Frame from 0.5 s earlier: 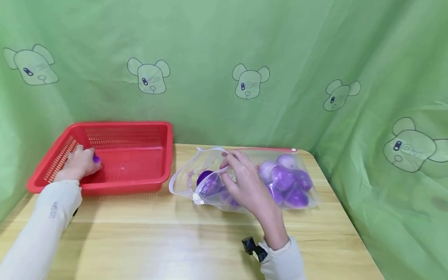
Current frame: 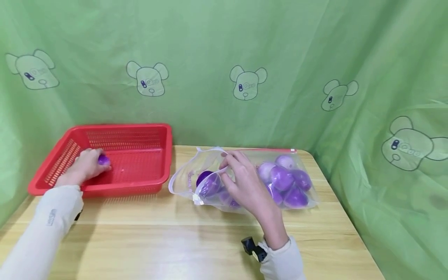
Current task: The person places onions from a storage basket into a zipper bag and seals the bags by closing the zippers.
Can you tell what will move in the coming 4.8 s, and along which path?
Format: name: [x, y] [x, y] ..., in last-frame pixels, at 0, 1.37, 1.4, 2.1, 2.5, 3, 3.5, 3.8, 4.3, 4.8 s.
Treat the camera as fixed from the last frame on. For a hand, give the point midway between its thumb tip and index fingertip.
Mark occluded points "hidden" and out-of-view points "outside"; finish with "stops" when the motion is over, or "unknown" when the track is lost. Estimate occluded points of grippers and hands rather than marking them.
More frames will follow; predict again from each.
purple onion: [102, 161] [159, 160] [159, 160] [179, 162] [194, 172] [196, 172] [205, 195] [210, 197] [217, 194] [220, 184]
clear zipper bag with white zipper and pink lettering: [209, 180] [209, 181] [209, 181] [209, 182] [211, 184] [211, 190] [212, 186] [211, 184] [207, 180] [202, 170]
left hand: [122, 159] [176, 159] [177, 159] [195, 163] [208, 171] [207, 171] [213, 176] [211, 177] [216, 200] [213, 178]
right hand: [232, 171] [232, 172] [232, 172] [230, 172] [228, 174] [225, 177] [227, 175] [229, 173] [232, 165] [219, 163]

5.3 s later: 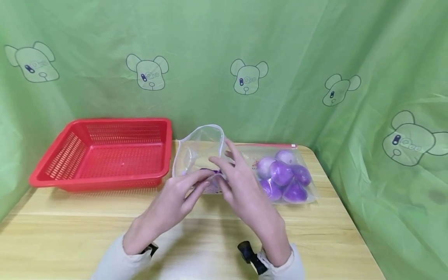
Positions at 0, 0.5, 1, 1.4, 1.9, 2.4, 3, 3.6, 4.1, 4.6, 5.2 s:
purple onion: [213, 185] [210, 175] [215, 176] [212, 187] hidden hidden [210, 187] [203, 190] [200, 186] [204, 185] [207, 188]
clear zipper bag with white zipper and pink lettering: [204, 161] [210, 161] [210, 166] [189, 170] [173, 172] [174, 173] [191, 176] [194, 178] [200, 176] [204, 176] [205, 177]
left hand: [222, 178] [197, 166] [185, 156] [219, 165] [226, 173] [228, 175] [217, 170] [213, 166] [208, 162] [200, 158] [192, 157]
right hand: [223, 169] [245, 161] [261, 147] [232, 161] [227, 174] [231, 178] [243, 172] [251, 168] [255, 165] [261, 159] [270, 156]

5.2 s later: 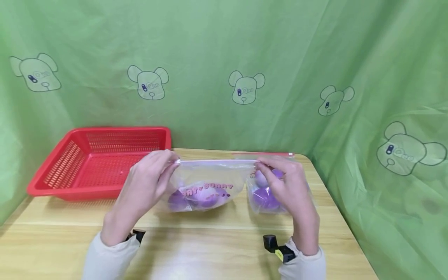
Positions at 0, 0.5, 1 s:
right hand: [267, 164] [278, 164] unknown

